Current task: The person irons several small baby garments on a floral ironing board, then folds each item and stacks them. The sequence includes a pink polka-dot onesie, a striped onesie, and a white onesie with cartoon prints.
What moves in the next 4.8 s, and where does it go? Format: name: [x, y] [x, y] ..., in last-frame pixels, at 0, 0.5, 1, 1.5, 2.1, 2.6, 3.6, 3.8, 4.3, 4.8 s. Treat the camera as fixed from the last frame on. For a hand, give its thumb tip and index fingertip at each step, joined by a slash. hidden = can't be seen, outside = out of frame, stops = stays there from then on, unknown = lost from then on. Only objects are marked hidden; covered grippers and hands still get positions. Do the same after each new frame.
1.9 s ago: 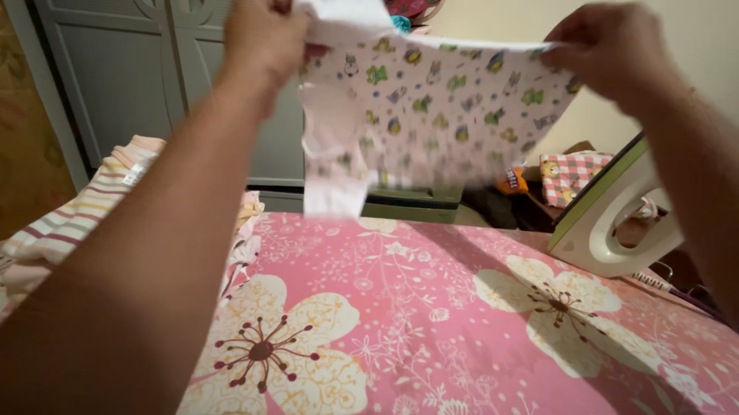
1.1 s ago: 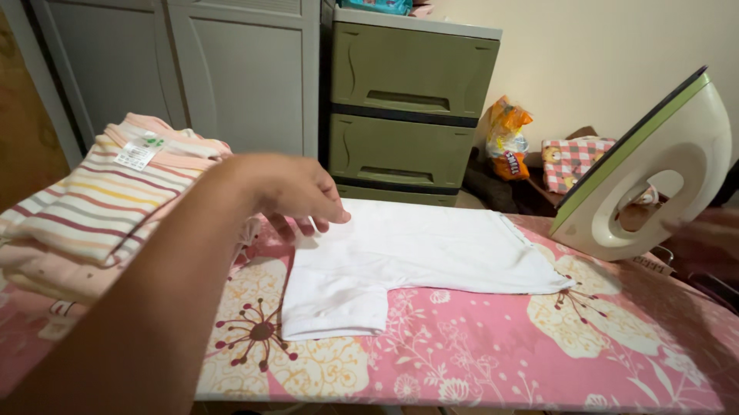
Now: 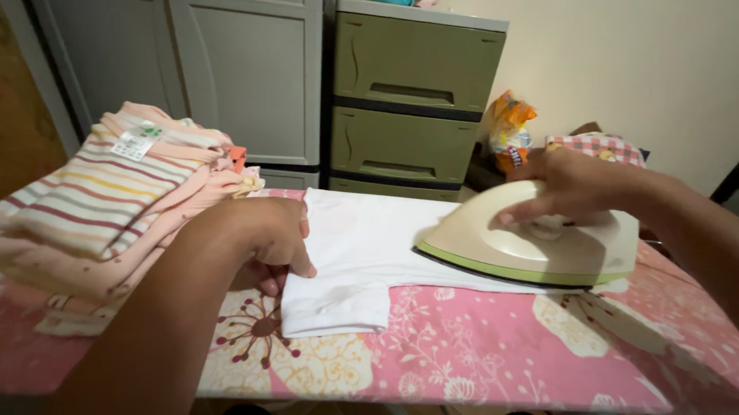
white baby onesie with cartoon prints: [398, 242] [398, 242] [398, 242] [398, 242] [398, 242] [437, 250] [436, 237] [439, 248] [444, 248] [435, 251]
cream and green clothes iron: [531, 240] [430, 220] [417, 221] [522, 211] [646, 149] [657, 174] [665, 173] stops
left hand: [314, 274]/[305, 242] [316, 278]/[303, 245] [315, 285]/[281, 279] [318, 283]/[289, 274] [342, 341]/[339, 288] [334, 327]/[334, 299] [353, 251]/[346, 241] [353, 273]/[344, 265] [347, 226]/[337, 203] [326, 198]/[321, 187]
right hand: [491, 227]/[504, 203] [392, 200]/[418, 171] [383, 209]/[404, 188] [484, 178]/[526, 181] [699, 99]/[675, 146] [711, 176]/[687, 185] [546, 276]/[530, 259] [595, 298]/[575, 288] [540, 256]/[536, 233] [483, 215]/[461, 203]

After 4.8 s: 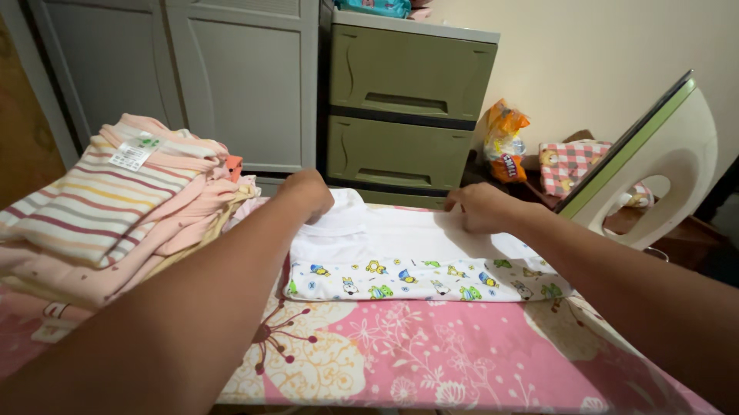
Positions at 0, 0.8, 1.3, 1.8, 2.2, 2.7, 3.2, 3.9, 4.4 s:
white baby onesie with cartoon prints: [423, 256] [444, 263] [420, 258] [360, 264] [371, 266] [354, 213] [179, 97] [167, 174] [174, 211]
left hand: [316, 204]/[311, 193] [395, 293]/[387, 230] [323, 199]/[323, 212] [304, 213]/[312, 226] [366, 296]/[333, 248] [350, 170]/[365, 171] [82, 82]/[131, 68] [125, 143]/[96, 111] [131, 176]/[95, 138]
right hand: [471, 220]/[449, 209] [525, 246]/[554, 264] [481, 186]/[491, 172] [357, 181]/[356, 166] [377, 248]/[403, 224] [336, 154]/[331, 144] [239, 70]/[227, 69] [129, 103]/[118, 73] [112, 149]/[111, 137]

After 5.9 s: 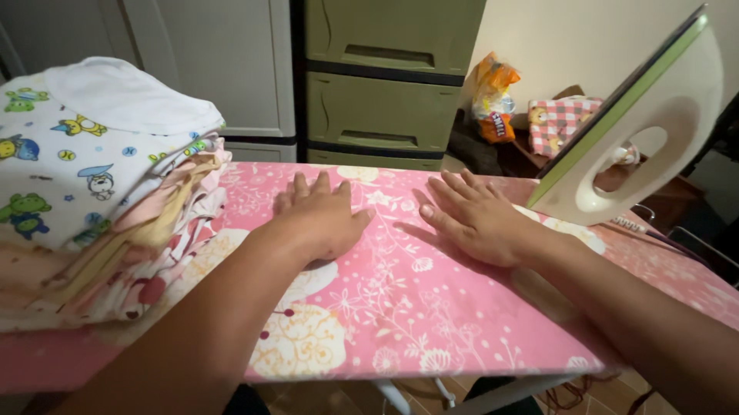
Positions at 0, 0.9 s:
right hand: [431, 215]/[434, 182] [417, 235]/[427, 197]

